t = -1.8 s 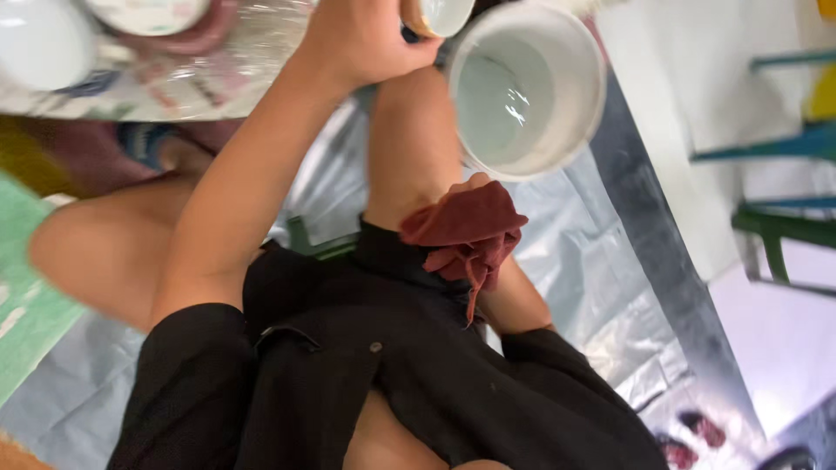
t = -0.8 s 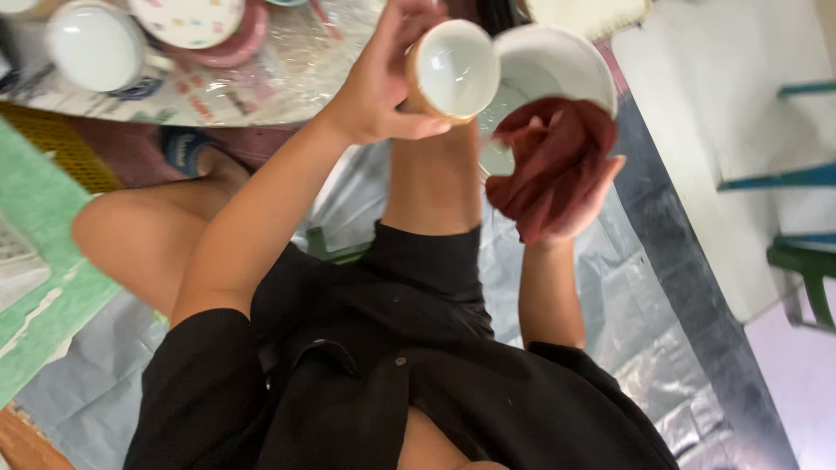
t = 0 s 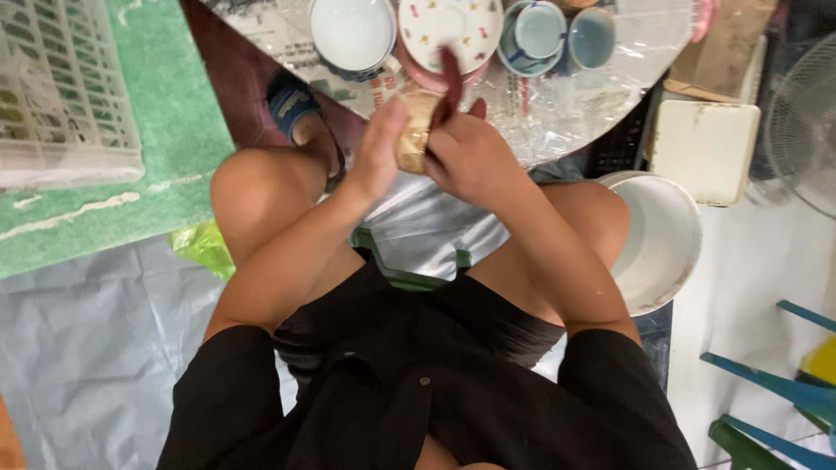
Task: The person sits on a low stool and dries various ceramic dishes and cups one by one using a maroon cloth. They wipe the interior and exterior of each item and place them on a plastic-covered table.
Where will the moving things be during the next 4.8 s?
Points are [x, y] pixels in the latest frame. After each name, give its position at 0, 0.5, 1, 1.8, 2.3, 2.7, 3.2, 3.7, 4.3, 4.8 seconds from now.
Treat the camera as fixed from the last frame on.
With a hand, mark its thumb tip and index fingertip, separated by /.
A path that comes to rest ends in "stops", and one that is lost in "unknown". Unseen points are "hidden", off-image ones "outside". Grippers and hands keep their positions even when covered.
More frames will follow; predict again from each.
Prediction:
maroon cloth: [451, 85] [444, 216] [463, 112] [535, 129] [480, 126] [526, 152] [425, 142] [453, 185] [435, 168] [460, 193]
tan ceramic cup with white interior: [417, 131] [439, 140] [433, 141] [407, 130] [382, 153] [365, 134] [400, 143] [434, 152] [438, 155] [441, 157]
left hand: [400, 103]/[430, 96] [441, 165]/[451, 101] [429, 117]/[445, 116] [350, 93]/[431, 96] [321, 110]/[416, 143] [299, 93]/[391, 95] [427, 143]/[457, 124] [446, 165]/[450, 131] [447, 142]/[470, 140] [449, 184]/[459, 132]
right hand: [422, 155]/[423, 137] [452, 142]/[436, 130] [435, 151]/[431, 141] [513, 183]/[524, 91] [530, 137]/[501, 120] [600, 130]/[571, 101] [442, 160]/[455, 138] [429, 189]/[427, 157] [443, 205]/[446, 189] [437, 179]/[429, 146]

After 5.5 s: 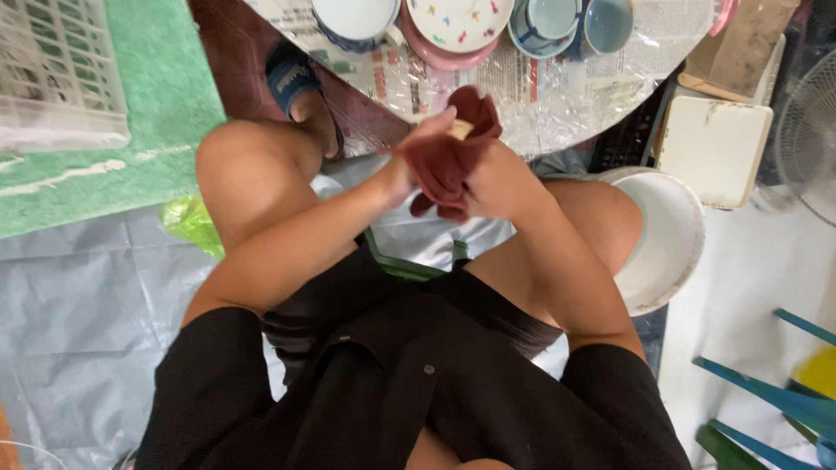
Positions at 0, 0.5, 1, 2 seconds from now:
maroon cloth: [447, 157] [467, 192] [528, 113] [499, 168]
tan ceramic cup with white interior: [456, 133] [449, 167] [420, 124] [447, 135]
left hand: [449, 115]/[476, 145] [461, 197]/[460, 122] [410, 174]/[397, 73] [436, 195]/[450, 95]
right hand: [441, 195]/[435, 169] [465, 137]/[438, 129] [535, 109]/[511, 85] [481, 154]/[467, 140]

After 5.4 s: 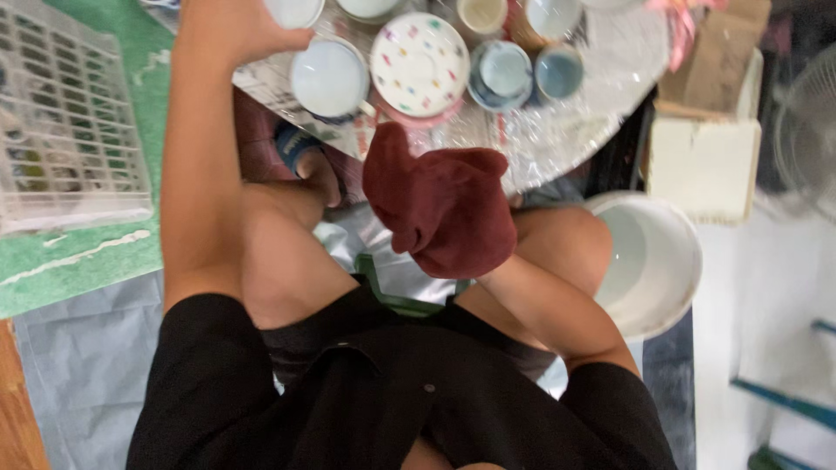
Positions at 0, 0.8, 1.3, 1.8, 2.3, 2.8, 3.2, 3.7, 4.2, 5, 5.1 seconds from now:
maroon cloth: [441, 206] [496, 351] [644, 391] [449, 192] [436, 195] [448, 202] [447, 184] [444, 199] [460, 164] [455, 187] [458, 181]
shallow white ceramic bowl: hidden hidden [612, 269] [521, 210] [434, 153] [430, 167] [429, 172] [428, 178] [412, 181] [425, 191] [421, 192]
right hand: [433, 209]/[412, 210] [463, 341]/[459, 321] [563, 350]/[565, 321] [474, 233]/[451, 206] [419, 223]/[428, 197] [438, 242]/[439, 221] [429, 217]/[432, 187] [436, 246]/[435, 237] [445, 211]/[444, 190] [431, 226]/[431, 204] [432, 220]/[435, 197]

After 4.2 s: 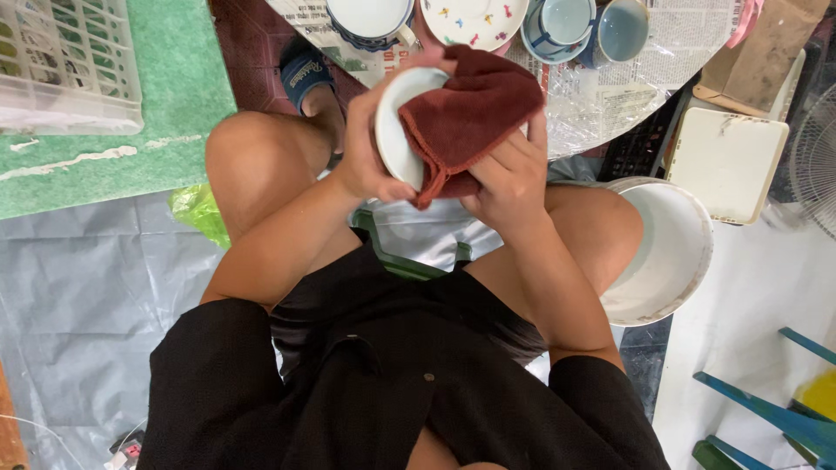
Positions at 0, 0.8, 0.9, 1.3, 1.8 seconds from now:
maroon cloth: [468, 117] [457, 144] [462, 137] [467, 144] [469, 149]
shallow white ceramic bowl: [413, 128] [426, 142] [421, 142] [429, 134] [427, 143]
left hand: [411, 195]/[440, 64] [428, 209]/[464, 86] [428, 206]/[455, 83] [434, 207]/[446, 78] [412, 203]/[460, 75]
right hand: [443, 169]/[447, 144] [425, 185]/[428, 160] [427, 179]/[434, 152] [431, 174]/[445, 160] [423, 186]/[443, 167]

